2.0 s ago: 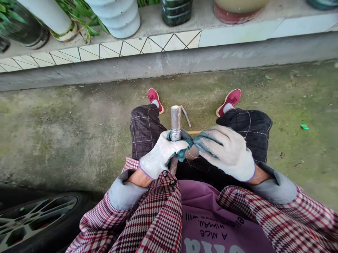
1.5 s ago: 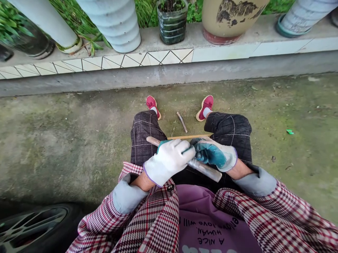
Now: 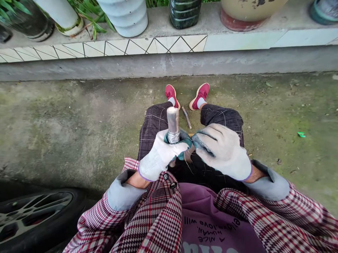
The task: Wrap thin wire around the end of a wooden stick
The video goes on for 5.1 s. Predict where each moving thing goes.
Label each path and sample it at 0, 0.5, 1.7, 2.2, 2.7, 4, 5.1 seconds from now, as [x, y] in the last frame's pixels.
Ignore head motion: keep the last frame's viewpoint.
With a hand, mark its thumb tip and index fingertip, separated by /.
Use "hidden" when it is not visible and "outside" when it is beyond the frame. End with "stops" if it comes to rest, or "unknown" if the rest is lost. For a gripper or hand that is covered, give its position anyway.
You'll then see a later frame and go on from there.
wooden stick with wire-wrapped end: [173, 139] [179, 141] [176, 147] [175, 144] [176, 146] [187, 155] [179, 146]
thin metal wire: [187, 148] [183, 144] [187, 150] [191, 150] [189, 151] [187, 156] [191, 155]
left hand: [188, 144]/[185, 142] [187, 145]/[187, 144] [189, 150]/[187, 147] [189, 149]/[187, 146] [189, 152]/[188, 148] [192, 152]/[192, 151] [192, 157]/[189, 155]

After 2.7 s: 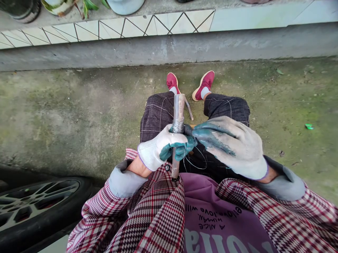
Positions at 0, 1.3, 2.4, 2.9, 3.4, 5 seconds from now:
wooden stick with wire-wrapped end: [177, 136] [188, 146] [180, 136] [182, 137] [187, 143] [182, 143]
thin metal wire: [191, 141] [189, 147] [193, 146] [196, 148] [189, 143] [193, 149]
left hand: [191, 142]/[190, 139] [194, 143]/[194, 142] [194, 148]/[191, 146] [194, 152]/[194, 150] [195, 146]/[194, 144] [199, 149]/[193, 146]
right hand: [204, 143]/[193, 139] [203, 138]/[202, 139] [202, 143]/[199, 142] [205, 146]/[204, 149] [199, 145]/[201, 143] [207, 149]/[198, 146]

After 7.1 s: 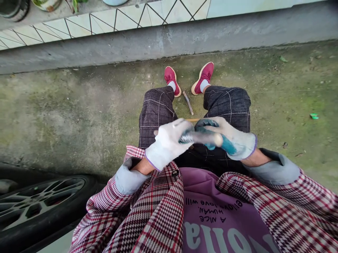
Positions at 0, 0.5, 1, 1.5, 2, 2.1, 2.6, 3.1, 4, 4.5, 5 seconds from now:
wooden stick with wire-wrapped end: [186, 137] [176, 130] [176, 132] [189, 143] [173, 125] [175, 127] [176, 126] [184, 140] [186, 141] [181, 132] [184, 133]
thin metal wire: [187, 138] [191, 138] [192, 139] [195, 144] [189, 133] [190, 133] [190, 137] [195, 142] [195, 143] [181, 132] [184, 133]

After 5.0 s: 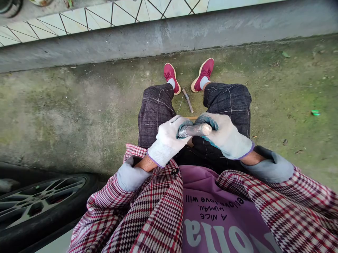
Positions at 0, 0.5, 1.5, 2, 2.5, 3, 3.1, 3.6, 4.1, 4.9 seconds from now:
wooden stick with wire-wrapped end: [183, 131] [165, 120] [165, 135] [168, 151] [155, 161] [174, 172] [168, 169] [178, 157] [188, 165] [154, 149]
thin metal wire: [183, 131] [189, 114] [192, 131] [202, 140] [203, 146] [194, 165] [191, 160] [205, 151] [194, 160] [186, 153]
left hand: [190, 132]/[191, 127] [181, 113]/[178, 117] [182, 131]/[178, 135] [190, 147]/[185, 143] [173, 155]/[172, 143] [205, 177]/[185, 162] [198, 172]/[183, 158] [191, 164]/[194, 145] [198, 178]/[199, 168] [171, 143]/[171, 135]
right hand: [196, 128]/[199, 132] [206, 107]/[203, 103] unknown

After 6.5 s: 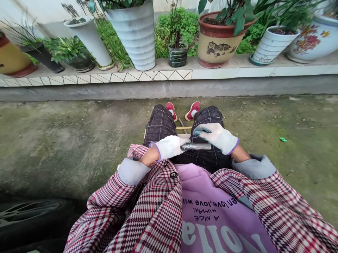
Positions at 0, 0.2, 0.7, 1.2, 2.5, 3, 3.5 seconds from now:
wooden stick with wire-wrapped end: [181, 146] [175, 132] [179, 138] [180, 145] hidden [169, 137] [177, 138]
thin metal wire: [189, 145] [181, 130] [184, 136] [188, 146] [186, 148] [181, 135] [182, 136]
left hand: [183, 149]/[186, 148] [181, 136]/[184, 133] [184, 141]/[187, 138] [182, 147]/[185, 147] unknown
right hand: [198, 132]/[194, 134] [193, 139]/[188, 140] [194, 137]/[191, 139] [197, 135]/[194, 137] [194, 142]/[190, 145] [187, 148]/[181, 140] [193, 138]/[191, 139]

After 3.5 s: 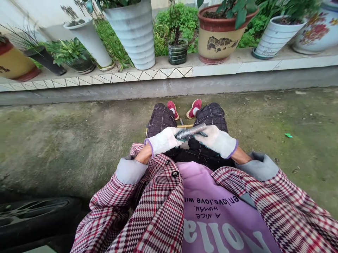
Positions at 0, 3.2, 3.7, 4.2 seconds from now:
wooden stick with wire-wrapped end: [178, 136] hidden [174, 127] [179, 115]
thin metal wire: [183, 134] [187, 127] [185, 125] [184, 116]
right hand: [194, 136]/[192, 137] [196, 120]/[193, 124] [195, 127]/[191, 129] [197, 120]/[196, 124]

